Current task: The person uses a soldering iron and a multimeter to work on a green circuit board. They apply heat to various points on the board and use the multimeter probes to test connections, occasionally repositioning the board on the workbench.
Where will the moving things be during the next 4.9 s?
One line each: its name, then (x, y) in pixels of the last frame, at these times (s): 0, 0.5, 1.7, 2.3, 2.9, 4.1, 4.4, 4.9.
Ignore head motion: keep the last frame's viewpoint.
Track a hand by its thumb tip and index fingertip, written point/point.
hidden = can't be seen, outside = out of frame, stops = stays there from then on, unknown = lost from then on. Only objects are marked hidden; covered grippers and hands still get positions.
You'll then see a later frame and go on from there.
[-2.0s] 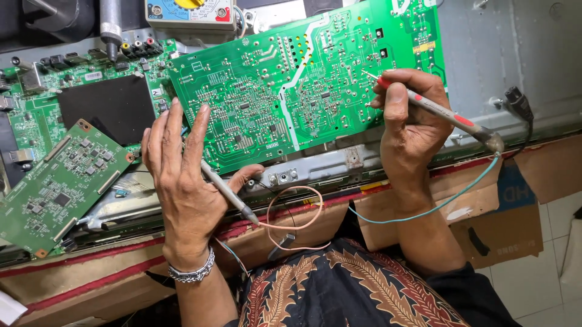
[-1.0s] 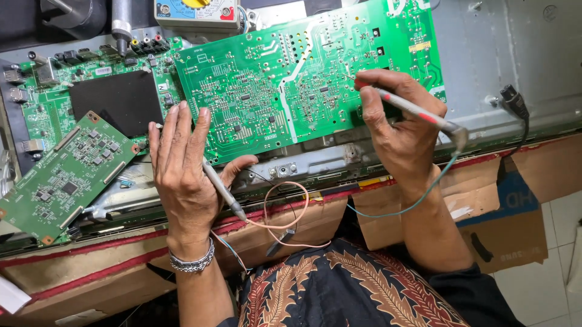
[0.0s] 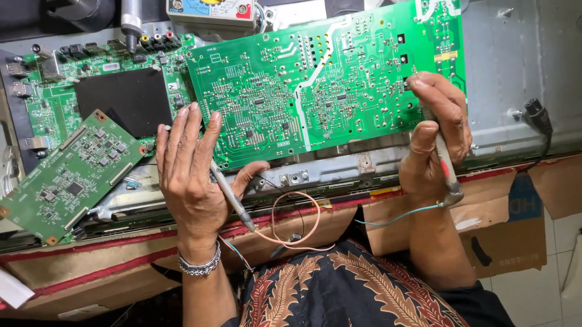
large green circuit board: (327, 85) (326, 82) (328, 79) (328, 80) (328, 79) (327, 80) (321, 81) (313, 85)
red-tipped multimeter probe with blue lead: (439, 145) (445, 145) (436, 140) (432, 144) (433, 144) (431, 145) (439, 140) (389, 126)
right hand: (432, 126)/(416, 90) (439, 120)/(420, 93) (431, 118)/(412, 91) (414, 105)/(404, 96) (414, 105)/(403, 95) (412, 105)/(408, 93) (414, 112)/(411, 95) (344, 100)/(337, 101)

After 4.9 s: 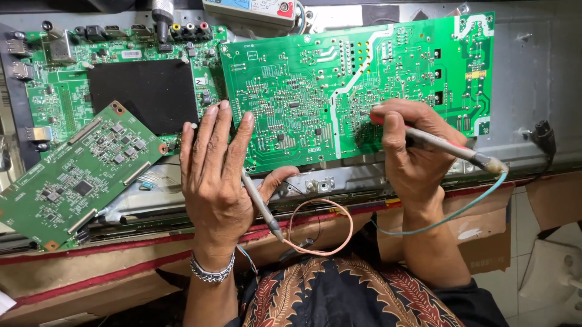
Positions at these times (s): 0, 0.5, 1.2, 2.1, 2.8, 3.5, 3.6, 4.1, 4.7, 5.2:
large green circuit board: (360, 94) (359, 94) (362, 93) (361, 94) (362, 93) (362, 92) (361, 92) (367, 90) (389, 103) (397, 104)
red-tipped multimeter probe with blue lead: (436, 142) (428, 139) (429, 137) (430, 136) (432, 133) (432, 128) (432, 128) (557, 157) (578, 124) outside
grey multimeter probe with pink lead: (259, 203) (260, 203) (261, 202) (260, 202) (261, 202) (262, 202) (261, 202) (261, 200) (237, 210) (311, 231)
left hand: (298, 166)/(248, 116) (298, 164)/(249, 116) (298, 165)/(250, 117) (298, 165)/(250, 117) (298, 163)/(250, 115) (299, 164)/(249, 115) (298, 163)/(250, 115) (299, 165)/(252, 116) (271, 174)/(238, 129) (321, 185)/(311, 155)
right hand: (393, 112)/(379, 112) (385, 110)/(374, 109) (386, 110)/(372, 112) (386, 110)/(372, 114) (387, 112)/(371, 118) (386, 109)/(372, 116) (386, 109)/(372, 117) (558, 123)/(547, 98) (556, 79)/(549, 63) (580, 83)/outside

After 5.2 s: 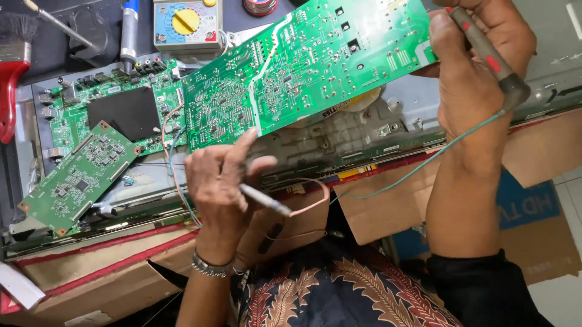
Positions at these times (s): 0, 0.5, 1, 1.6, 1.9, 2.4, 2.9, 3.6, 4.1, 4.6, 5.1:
large green circuit board: (305, 71) (306, 81) outside outside outside (242, 109) (249, 129) (301, 103) (319, 100) (318, 96) (389, 46)
red-tipped multimeter probe with blue lead: (484, 50) (499, 111) (506, 112) outside (395, 9) (404, 89) (412, 119) (429, 68) (466, 60) (475, 100) hidden
grey multimeter probe with pink lead: (262, 198) (258, 162) (252, 93) (112, 131) (158, 160) (134, 74) outside (218, 74) (196, 152) (207, 143) (257, 158)
black power cord plug: hidden hidden (484, 77) outside outside (363, 35) (371, 63) hidden hidden hidden hidden
white and yellow tissue packet: (350, 104) (350, 104) (350, 104) (350, 104) (350, 104) (350, 104) (350, 104) (350, 104) (350, 104) (350, 104) (335, 116)
left hand: (269, 158)/(250, 129) (348, 86)/(377, 60) (299, 7)/outside (169, 20)/outside (226, 67)/(204, 23) (227, 28)/outside (360, 39)/(384, 31) (237, 40)/(245, 27) (190, 123)/(186, 105) (206, 124)/(197, 103) (308, 120)/(271, 102)
right hand: (439, 19)/outside (472, 62)/(452, 43) (482, 90)/(497, 84) outside outside (360, 49)/(364, 23) (361, 83)/(386, 56) (401, 53)/(401, 31) (442, 36)/(435, 29) (455, 58)/(433, 76) (528, 23)/(524, 48)

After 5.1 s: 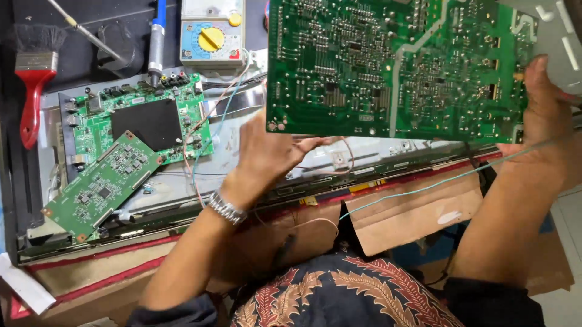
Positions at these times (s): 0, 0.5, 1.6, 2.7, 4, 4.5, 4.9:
large green circuit board: (400, 68) (392, 67) (342, 101) (332, 100) (331, 98) stops
grey multimeter probe with pink lead: (277, 171) (330, 190) (244, 163) (231, 151) (226, 118) stops
white and yellow tissue packet: (350, 123) (344, 146) (316, 160) stops
left hand: (325, 136)/(291, 118) (319, 152)/(318, 146) (262, 148)/(231, 118) (248, 142)/(228, 112) (235, 102)/(229, 111) (236, 103)/(226, 115) (236, 103)/(224, 118)
right hand: (533, 57)/(525, 76) (541, 62)/(535, 79) (445, 70)/(457, 101) (437, 66)/(441, 89) (441, 70)/(434, 86) stops

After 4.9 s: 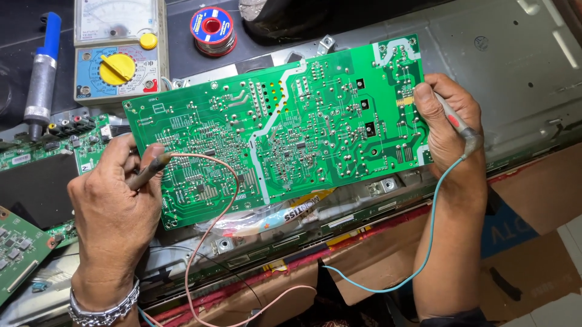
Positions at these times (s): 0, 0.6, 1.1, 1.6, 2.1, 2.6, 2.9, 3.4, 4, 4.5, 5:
red-tipped multimeter probe with blue lead: (452, 117) (455, 119) (459, 122) (460, 123) (462, 122) (462, 122) (459, 122) (457, 122) (462, 124) stops
grey multimeter probe with pink lead: (147, 172) (155, 172) (157, 172) (158, 171) (160, 170) (161, 170) (161, 170) (153, 171) (163, 165) stops
left hand: (158, 149)/(140, 172) (162, 148)/(142, 170) (162, 148)/(144, 165) (163, 148)/(145, 162) (166, 148)/(144, 157) (166, 148)/(144, 158) (166, 149)/(145, 160) (163, 149)/(140, 171) (166, 146)/(146, 162) stops
right hand: (420, 86)/(414, 102) (421, 85)/(420, 106) (422, 85)/(423, 107) (423, 85)/(422, 104) (424, 84)/(425, 105) (424, 84)/(424, 105) (422, 85)/(422, 105) (422, 84)/(419, 107) (424, 83)/(428, 115) stops

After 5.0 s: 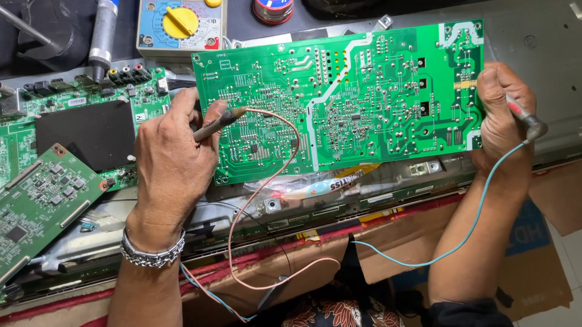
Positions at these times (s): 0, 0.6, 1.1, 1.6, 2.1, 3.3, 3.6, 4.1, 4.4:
large green circuit board: (339, 102) (342, 99) (337, 102) (336, 103) (332, 103) (348, 99) (362, 75) stops
red-tipped multimeter probe with blue lead: (518, 112) (520, 113) (516, 113) (514, 110) (514, 109) (516, 109) (572, 72) (501, 87) (497, 89)
grey multimeter probe with pink lead: (217, 124) (217, 126) (213, 128) (210, 129) (207, 129) (54, 80) (321, 41) (368, 73) (368, 76)
left hand: (223, 105)/(202, 114) (223, 107)/(202, 113) (220, 107)/(201, 119) (218, 108)/(199, 123) (215, 109)/(198, 124) outside/(169, 7) (392, 9)/(389, 39) (417, 54)/(418, 43) (416, 57)/(419, 45)
right hand: (487, 68)/(481, 100) (487, 70)/(469, 86) (488, 70)/(472, 87) (489, 70)/(470, 88) (489, 68)/(463, 81) (493, 66)/(477, 64) outside/(552, 19) (461, 53)/(448, 51) (459, 56)/(446, 53)

